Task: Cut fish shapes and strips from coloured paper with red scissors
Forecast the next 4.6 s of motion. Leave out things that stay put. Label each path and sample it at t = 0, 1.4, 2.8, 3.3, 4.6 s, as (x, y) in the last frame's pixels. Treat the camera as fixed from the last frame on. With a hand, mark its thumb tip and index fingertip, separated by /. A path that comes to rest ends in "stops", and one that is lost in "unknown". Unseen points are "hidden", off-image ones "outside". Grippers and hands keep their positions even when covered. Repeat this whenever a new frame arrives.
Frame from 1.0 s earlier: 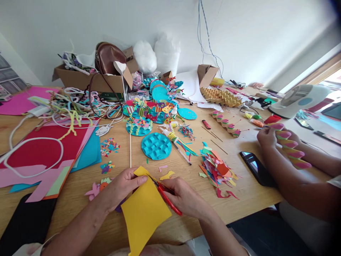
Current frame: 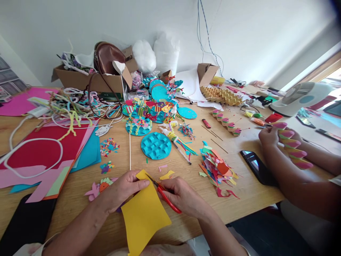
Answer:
yellow paper sheet: (144, 213) (146, 207) (148, 199) (147, 194) (147, 197)
red-handled scissors: (164, 193) (168, 194) hidden (196, 190) (199, 177)
thin yellow paper strip: hidden hidden (161, 175) (184, 140) hidden
left hand: (152, 183)/(151, 187) (152, 176)/(156, 174) (146, 172)/(151, 168) (143, 172)/(143, 174) (150, 170)/(150, 176)
right hand: (158, 191)/(168, 201) (165, 189)/(168, 196) (164, 181)/(163, 188) (190, 140)/(189, 144) (183, 179)/(187, 180)

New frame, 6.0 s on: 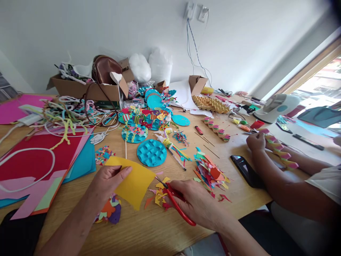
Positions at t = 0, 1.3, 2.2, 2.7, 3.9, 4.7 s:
yellow paper sheet: (133, 182) (134, 188) (135, 199) (136, 201) (139, 208) (140, 204)
red-handled scissors: (173, 198) (171, 199) (170, 200) (170, 199) (166, 200) (166, 198)
left hand: (138, 169)/(135, 171) (138, 173)/(138, 175) (141, 177)/(141, 179) (142, 178)/(142, 180) (147, 183)/(148, 187) (143, 181)/(147, 182)
right hand: (167, 192)/(173, 201) (166, 194)/(173, 201) (166, 200)/(173, 206) (165, 198)/(172, 207) (163, 198)/(168, 206) (161, 196)/(170, 204)

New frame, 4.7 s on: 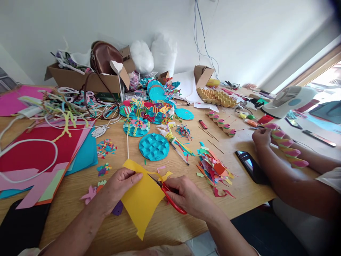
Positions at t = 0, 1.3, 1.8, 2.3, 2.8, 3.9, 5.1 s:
yellow paper sheet: (142, 199) (143, 209) (144, 210) (144, 214) (143, 213) (139, 219) (138, 197)
red-handled scissors: (168, 193) (164, 193) (165, 192) (165, 194) (163, 192) (163, 192) (193, 191)
left hand: (145, 176)/(149, 177) (151, 184)/(155, 186) (150, 180)/(153, 183) (151, 182)/(152, 187) (149, 181)/(150, 185) (150, 184)/(153, 184) (137, 177)/(134, 184)
right hand: (164, 191)/(173, 199) (160, 192)/(167, 199) (160, 192)/(169, 200) (160, 192)/(168, 201) (159, 192)/(168, 199) (157, 192)/(166, 198) (195, 194)/(197, 198)

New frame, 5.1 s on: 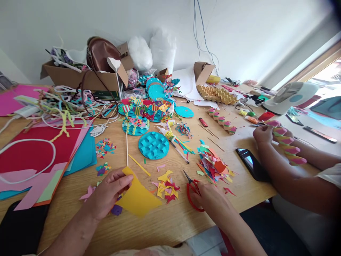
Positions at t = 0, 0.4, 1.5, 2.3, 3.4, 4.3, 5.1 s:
yellow paper sheet: (137, 197) (138, 224) (141, 221) (140, 212) (136, 192) (141, 196) (136, 191)
red-handled scissors: (193, 191) (194, 190) (194, 190) (194, 190) (192, 192) (168, 177) (174, 196)
thin yellow paper strip: (140, 166) (140, 166) (184, 146) (182, 142) (182, 146) stops
left hand: (136, 176)/(133, 184) (141, 199)/(137, 209) (143, 199)/(138, 209) (142, 192)/(139, 196) (136, 172)/(132, 180) (145, 177)/(138, 183) unknown
right hand: (195, 193)/(198, 196) (164, 180)/(163, 178) (197, 158)/(196, 163) (187, 150)/(189, 148) (201, 198)/(198, 195) (153, 183)/(162, 176) (170, 189)/(173, 197)

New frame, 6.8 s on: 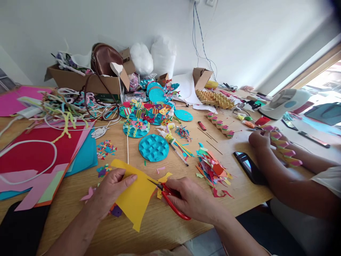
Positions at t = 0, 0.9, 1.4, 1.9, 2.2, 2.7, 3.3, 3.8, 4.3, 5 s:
yellow paper sheet: (136, 195) (138, 201) (138, 202) (137, 205) (138, 205) (137, 206) (139, 207) (138, 208) (138, 208) (140, 212)
left hand: (140, 176)/(137, 179) (144, 181)/(140, 185) (144, 180)/(139, 185) (145, 181)/(141, 185) (145, 181)/(140, 186) (146, 182)/(142, 186) (145, 182)/(144, 187) (143, 179)/(143, 185) (144, 181)/(142, 186) (148, 185)/(148, 191)
right hand: (167, 195)/(174, 200) (163, 195)/(170, 201) (163, 194)/(170, 202) (160, 195)/(168, 201) (160, 197)/(168, 202) (160, 198)/(169, 204) (161, 198)/(165, 203) (161, 197)/(167, 204) (162, 197)/(170, 205) (162, 199)/(161, 205)

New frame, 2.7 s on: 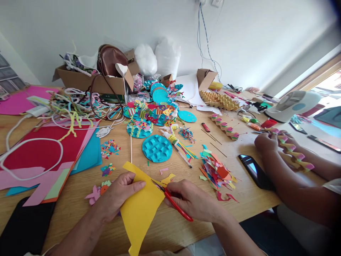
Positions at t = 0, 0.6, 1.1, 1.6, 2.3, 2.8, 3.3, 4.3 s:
yellow paper sheet: (141, 206) (143, 208) (141, 208) (141, 208) (144, 213) stops
left hand: (150, 183)/(146, 187) (149, 183)/(147, 187) (147, 179)/(146, 186) (148, 181)/(146, 186) (152, 185)/(151, 191) (152, 185)/(151, 192) (150, 183)/(151, 187) (150, 183)/(150, 187)
right hand: (164, 199)/(172, 206) (165, 200)/(168, 205) (165, 198)/(171, 206) (165, 199)/(174, 206) (166, 200)/(164, 206) (166, 200)/(170, 209) (164, 199)/(164, 207) (162, 199)/(166, 209)

